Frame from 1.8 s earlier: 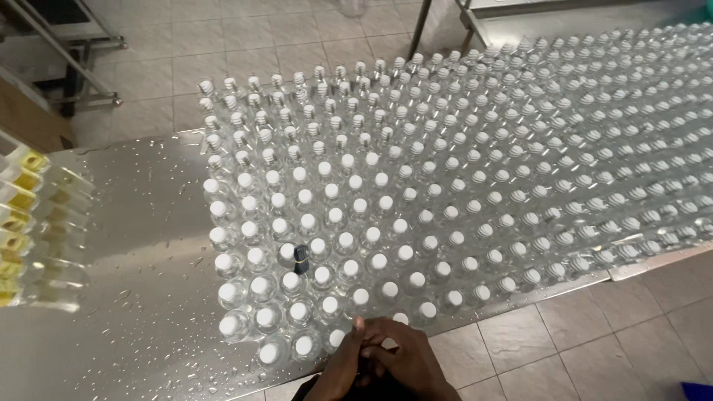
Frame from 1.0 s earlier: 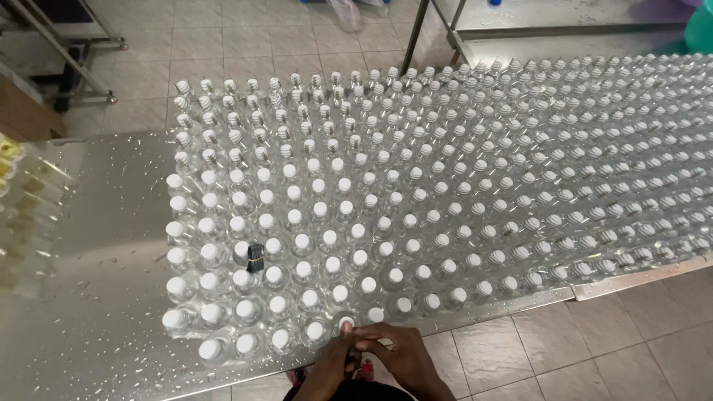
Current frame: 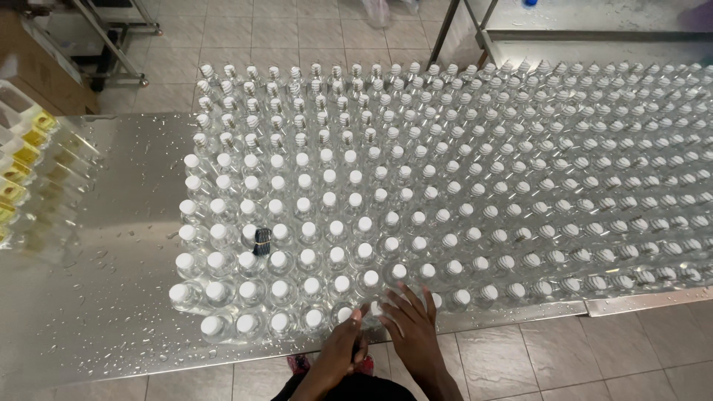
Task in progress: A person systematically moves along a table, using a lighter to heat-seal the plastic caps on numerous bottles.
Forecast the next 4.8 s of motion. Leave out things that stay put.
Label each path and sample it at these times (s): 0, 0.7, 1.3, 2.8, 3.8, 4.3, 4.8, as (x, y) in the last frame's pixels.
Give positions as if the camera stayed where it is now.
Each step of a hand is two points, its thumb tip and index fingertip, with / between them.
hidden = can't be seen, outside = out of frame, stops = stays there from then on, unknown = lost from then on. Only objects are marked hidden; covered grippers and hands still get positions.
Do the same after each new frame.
small stack of printed seal sleeves: (358, 348) (363, 351) (341, 345) (349, 312) (355, 309) (337, 297) (348, 277)
left hand: (357, 317)/(372, 305) (366, 323)/(371, 303) (331, 305)/(360, 299) (353, 267)/(368, 271) (342, 262)/(368, 256) (331, 257)/(362, 263) (337, 242)/(353, 241)
right hand: (381, 317)/(380, 308) (374, 324)/(385, 289) (343, 351)/(351, 321) (375, 283)/(370, 267) (353, 297)/(344, 277) (358, 269)/(356, 265) (364, 243)/(362, 235)

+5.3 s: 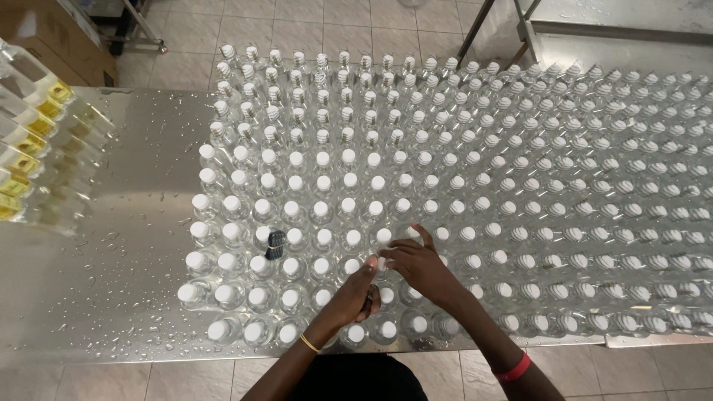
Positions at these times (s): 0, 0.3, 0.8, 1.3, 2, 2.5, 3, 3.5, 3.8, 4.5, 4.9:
small stack of printed seal sleeves: (369, 301) (365, 299) (362, 295) (367, 303) (367, 295) (360, 280) (363, 295) (370, 305) (370, 304) (365, 306) (355, 300)
left hand: (372, 264)/(384, 264) (372, 263)/(375, 252) (360, 256)/(378, 256) (373, 264)/(377, 254) (377, 268)/(391, 274) (372, 267)/(381, 257) (374, 266)/(378, 255) (381, 279)/(377, 261) (383, 280)/(376, 260) (378, 281)/(370, 254) (344, 257)/(367, 250)
right hand: (386, 266)/(380, 254) (385, 272)/(381, 257) (388, 272)/(382, 255) (387, 272)/(381, 256) (381, 269)/(379, 260) (385, 262)/(382, 243) (385, 258)/(376, 248) (384, 272)/(375, 258) (386, 271)/(377, 259) (391, 275)/(408, 226) (382, 278)/(378, 254)

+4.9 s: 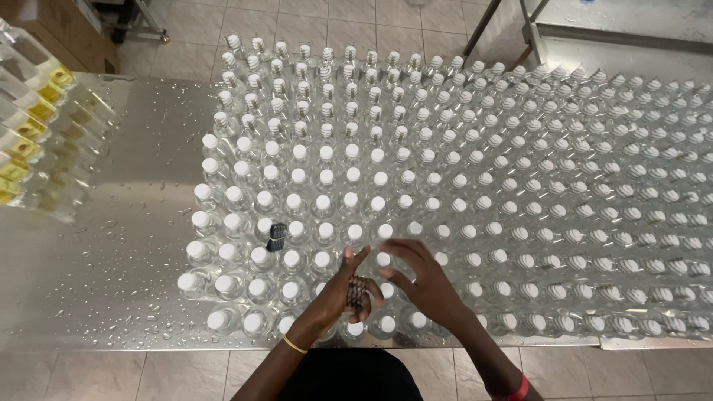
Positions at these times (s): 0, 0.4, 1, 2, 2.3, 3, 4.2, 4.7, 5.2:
small stack of printed seal sleeves: (356, 293) (360, 303) (353, 261) (372, 262) (368, 259) (363, 256) (357, 235) (359, 221) (366, 219)
left hand: (348, 250)/(369, 244) (356, 257)/(380, 252) (349, 224)/(371, 234) (378, 223)/(388, 237) (381, 216)/(385, 228) (353, 211)/(388, 230) (356, 196)/(379, 215) (347, 184)/(366, 196) (364, 180)/(377, 197)
right hand: (384, 271)/(380, 248) (363, 289)/(360, 276) (388, 236)/(387, 227) (394, 234)/(388, 215) (387, 237)/(385, 224) (366, 247)/(360, 231) (379, 214)/(377, 193) (374, 193)/(368, 186) (384, 193)/(375, 184)

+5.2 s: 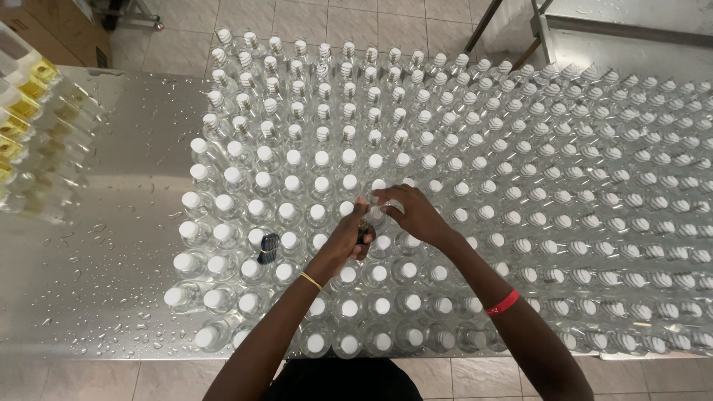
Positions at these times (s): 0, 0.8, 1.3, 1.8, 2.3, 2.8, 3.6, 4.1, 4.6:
small stack of printed seal sleeves: (363, 235) (353, 230) (359, 239) (352, 208) (364, 208) (360, 206) (364, 208) (351, 177) (360, 181)
left hand: (362, 196)/(375, 211) (345, 190)/(361, 203) (356, 193)/(383, 216) (345, 170)/(363, 180) (365, 171)/(375, 185) (369, 166)/(373, 185) (358, 157)/(386, 172) (344, 136)/(361, 152) (356, 138)/(372, 157)
right hand: (383, 208)/(374, 198) (379, 221)/(368, 202) (365, 228)/(360, 205) (378, 174)/(372, 164) (388, 185)/(382, 173) (380, 194)/(372, 176) (368, 192)/(363, 173) (379, 146)/(375, 138) (377, 158)/(374, 147)

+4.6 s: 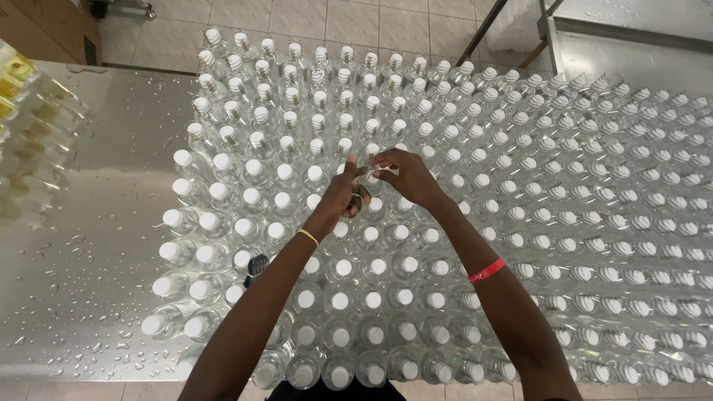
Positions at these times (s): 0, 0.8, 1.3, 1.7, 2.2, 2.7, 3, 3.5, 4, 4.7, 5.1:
small stack of printed seal sleeves: (355, 199) (358, 202) (342, 205) (310, 224) (315, 227) hidden hidden hidden hidden hidden hidden
left hand: (352, 155)/(369, 172) (363, 160)/(370, 172) (345, 163)/(358, 177) (302, 179)/(328, 190) (296, 185)/(345, 194) (325, 182)/(321, 159) (335, 165)/(334, 145) (334, 163)/(336, 145) (333, 162)/(335, 145) (336, 176)/(335, 151) (307, 192)/(305, 161)
right hand: (373, 175)/(371, 163) (374, 183)/(370, 168) (376, 185)/(367, 171) (376, 186)/(364, 170) (315, 230)/(305, 200) (338, 170)/(337, 158) (341, 158)/(339, 150) (347, 160)/(342, 150) (351, 159)/(344, 151) (340, 174)/(338, 154) (345, 178)/(336, 165)

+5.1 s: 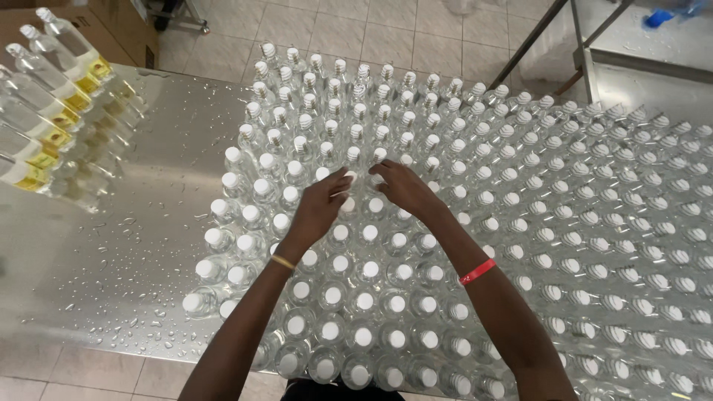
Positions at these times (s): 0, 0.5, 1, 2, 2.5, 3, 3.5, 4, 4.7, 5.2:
rubber-banded bundle of dark seal sleeves: (289, 260) (289, 260) (292, 258) (211, 366) (220, 361) (230, 373) (230, 384) (223, 394) (196, 371) (174, 305)
left hand: (344, 195)/(345, 166) (235, 324)/(234, 301) (287, 277)/(284, 260) outside/(183, 366) (193, 396)/(198, 367) (195, 390)/(213, 378) (199, 399)/outside outside/(211, 386) (154, 379)/(190, 362) (154, 309)/(163, 301)
right hand: (378, 186)/(371, 174) (393, 185)/(373, 176) (401, 266)/(395, 240) outside/(199, 373) outside/(188, 387) outside/(199, 392) outside/(202, 399) outside outside outside

